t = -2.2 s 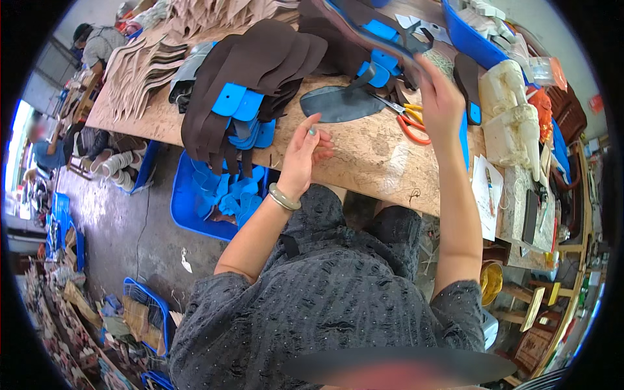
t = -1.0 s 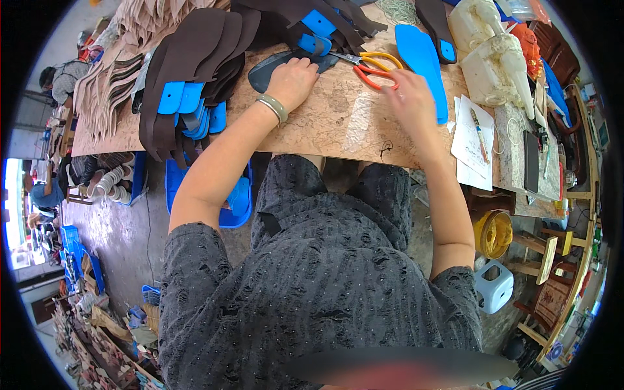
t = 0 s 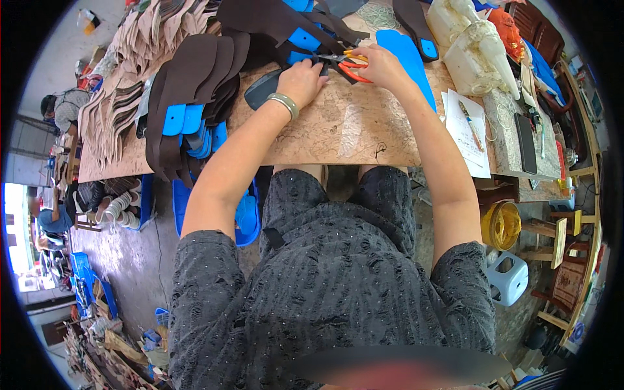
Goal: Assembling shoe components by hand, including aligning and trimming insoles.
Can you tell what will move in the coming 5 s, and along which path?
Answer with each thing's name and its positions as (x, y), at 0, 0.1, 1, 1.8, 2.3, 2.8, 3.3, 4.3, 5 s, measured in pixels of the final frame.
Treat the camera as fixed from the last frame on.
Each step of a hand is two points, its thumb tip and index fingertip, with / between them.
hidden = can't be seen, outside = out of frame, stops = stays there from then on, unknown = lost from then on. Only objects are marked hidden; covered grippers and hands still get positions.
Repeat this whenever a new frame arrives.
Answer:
grey-backed brown leather cover piece: (268, 88) (266, 89) (358, 182) (338, 150) (326, 145) (339, 142) (327, 142) (314, 162) (340, 158)
blue insole with reddish underside: (409, 60) (409, 60) (409, 60) (409, 60) (409, 60) (409, 60) (395, 65) (307, 139) (333, 140)
left hand: (324, 77)/(318, 69) (325, 78)/(319, 72) (351, 187)/(356, 159) (310, 128)/(313, 127) (307, 120)/(306, 103) (338, 166)/(340, 139) (309, 164)/(310, 140) (285, 160)/(267, 129) (319, 164)/(322, 122)
right hand: (359, 68)/(354, 52) (356, 66)/(352, 51) (361, 157)/(353, 146) (408, 131)/(405, 123) (440, 144)/(433, 134) (370, 129)/(372, 111) (404, 92)/(413, 78) (363, 156)/(349, 134) (375, 144)/(366, 117)

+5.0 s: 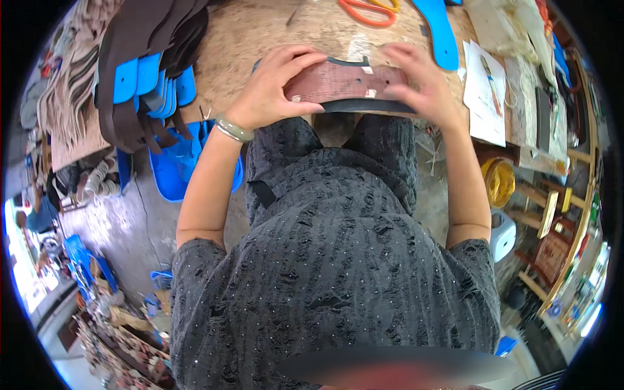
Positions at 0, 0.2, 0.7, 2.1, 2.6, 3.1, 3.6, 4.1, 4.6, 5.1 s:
grey-backed brown leather cover piece: (346, 104) (354, 104) (355, 106) (291, 38) (286, 2) (256, 33) (288, 79) (413, 30) (508, 54) (491, 42)
blue insole with reddish underside: (341, 83) (357, 85) (359, 88) (317, 37) (265, 69) (202, 129) (255, 79) (415, 7) (534, 53) (492, 37)
blue insole with reddish underside: hidden hidden hidden hidden (107, 39) (107, 39) (107, 39) (98, 25) (103, 27) (391, 36)
left hand: (318, 109)/(325, 57) (317, 103)/(328, 60) (314, 105)/(329, 63) (335, 53)/(354, 51) (292, 82)/(304, 56) (201, 116)/(221, 76) (91, 50)/(96, 45) (88, 30)/(90, 27) unknown
right hand: (390, 90)/(382, 57) (409, 93)/(404, 65) (403, 99)/(400, 73) (346, 79)/(348, 53) (332, 78)/(348, 23) (279, 134)/(276, 102) (310, 139)/(325, 124) (435, 69)/(431, 50) (523, 68)/(519, 65) (493, 66)/(497, 59)

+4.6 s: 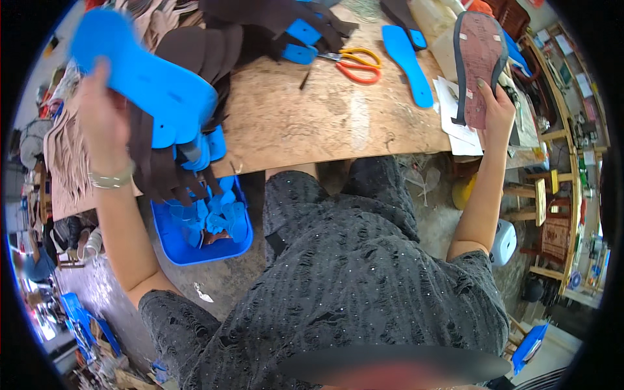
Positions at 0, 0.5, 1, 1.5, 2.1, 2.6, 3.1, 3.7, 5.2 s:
grey-backed brown leather cover piece: (462, 73) (449, 68) (429, 67) stops
blue insole with reddish underside: (480, 66) (441, 66) hidden hidden hidden (451, 114) stops
blue insole with reddish underside: (144, 78) (372, 90) (382, 90) (382, 90) (382, 90) (382, 90) (382, 90) (382, 90) (296, 142)
grey-backed brown leather cover piece: hidden hidden outside outside outside (258, 80) (277, 52) (297, 139) (294, 165)
grey-backed brown leather cover piece: hidden hidden hidden hidden (393, 2) (297, 60) (410, 18) hidden (352, 14)
left hand: (102, 71)/(108, 69) (358, 75)/(344, 59) (308, 132)/(301, 109) (308, 142)/(302, 122) (309, 135)/(295, 109) (239, 88)/(247, 73) (215, 44)/(249, 15) (259, 155)/(262, 142) (263, 177)/(253, 175)
right hand: (476, 81)/(472, 79) (453, 89)/(455, 82) (377, 31)/(376, 19) (319, 9)/(308, 4) outside (313, 63)/(311, 56) outside (370, 104)/(370, 89) (344, 152)/(334, 127)

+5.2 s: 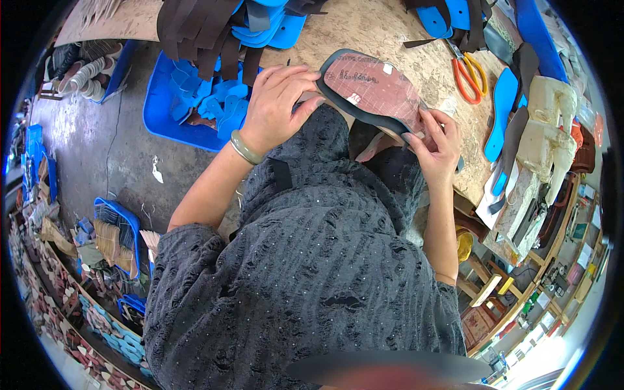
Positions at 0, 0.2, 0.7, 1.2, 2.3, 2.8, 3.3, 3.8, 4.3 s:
blue insole with reddish underside: (375, 93) (376, 92) (389, 100) (404, 113) (381, 80) (415, 65) (444, 79) (485, 93) (473, 82)
grey-backed brown leather cover piece: (363, 114) (363, 113) (384, 122) (395, 128) (373, 107) (399, 93) (421, 83) (474, 76) (457, 76)
left hand: (320, 100)/(312, 90) (319, 99)/(311, 89) (375, 116)/(391, 72) (374, 109)/(405, 89) (313, 28)/(310, 9) (370, 38)/(405, 33) (462, 102)/(467, 75) (508, 107)/(504, 80) (486, 115)/(491, 103)
right hand: (408, 137)/(421, 111) (408, 137)/(421, 112) (407, 134)/(419, 110) (443, 147)/(453, 132) (403, 116)/(416, 90) (416, 115)/(443, 97) (460, 127)/(491, 122) (499, 121)/(496, 105) (496, 120)/(489, 101)

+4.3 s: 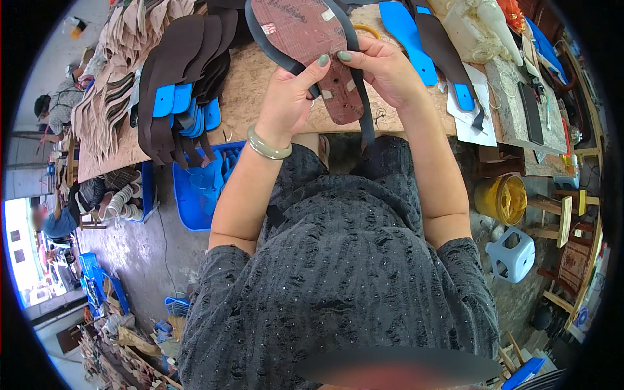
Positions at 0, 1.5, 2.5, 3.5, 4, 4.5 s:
blue insole with reddish underside: (317, 47) (347, 112) (364, 118) (359, 122) (353, 114) (366, 123)
grey-backed brown leather cover piece: (285, 60) (362, 51) (366, 56) (360, 55) (364, 53) (365, 56)
left hand: (322, 58)/(330, 46) (336, 58)/(340, 63) (338, 59)/(336, 75) (325, 58)/(359, 67) (322, 53)/(319, 49) (324, 56)/(343, 69)
right hand: (342, 52)/(330, 46) (377, 31)/(365, 24) (374, 29)/(360, 30) (372, 34)/(357, 25) (367, 39)/(362, 29) (373, 35)/(359, 30)

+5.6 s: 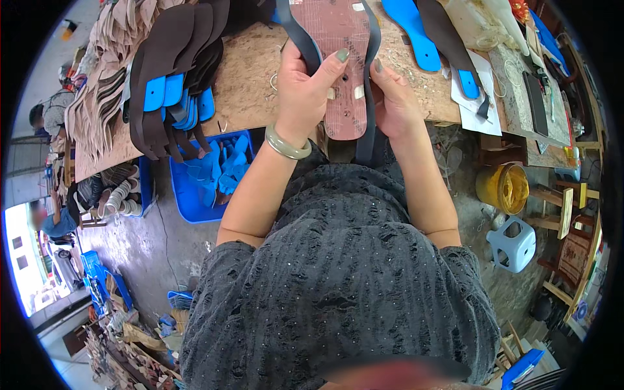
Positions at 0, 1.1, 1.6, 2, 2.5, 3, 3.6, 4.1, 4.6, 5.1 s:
blue insole with reddish underside: (338, 60) (315, 44) (308, 59) (305, 60) (302, 57) (286, 51) (299, 54) (322, 91) (332, 102) (340, 102)
grey-backed brown leather cover piece: (308, 51) (287, 60) (275, 61) (266, 58) (262, 57) (250, 61) (318, 39) (356, 51) (350, 49) (364, 106)
left hand: (344, 55)/(334, 34) (350, 60)/(352, 45) (330, 50)/(331, 41) (323, 47)/(325, 36) (318, 43)/(317, 26) (311, 39)/(304, 23) (347, 121)/(341, 99) (354, 87)/(359, 67) (363, 80)/(366, 73) (344, 60)/(356, 59)
right hand: (372, 65)/(352, 55) (361, 70)/(361, 48) (364, 90)/(363, 62) (374, 116)/(355, 96) (366, 79)/(355, 71) (365, 86)/(357, 80) (381, 69)/(379, 60) (381, 33)/(368, 24) (391, 44)/(387, 27) (381, 51)/(371, 43)

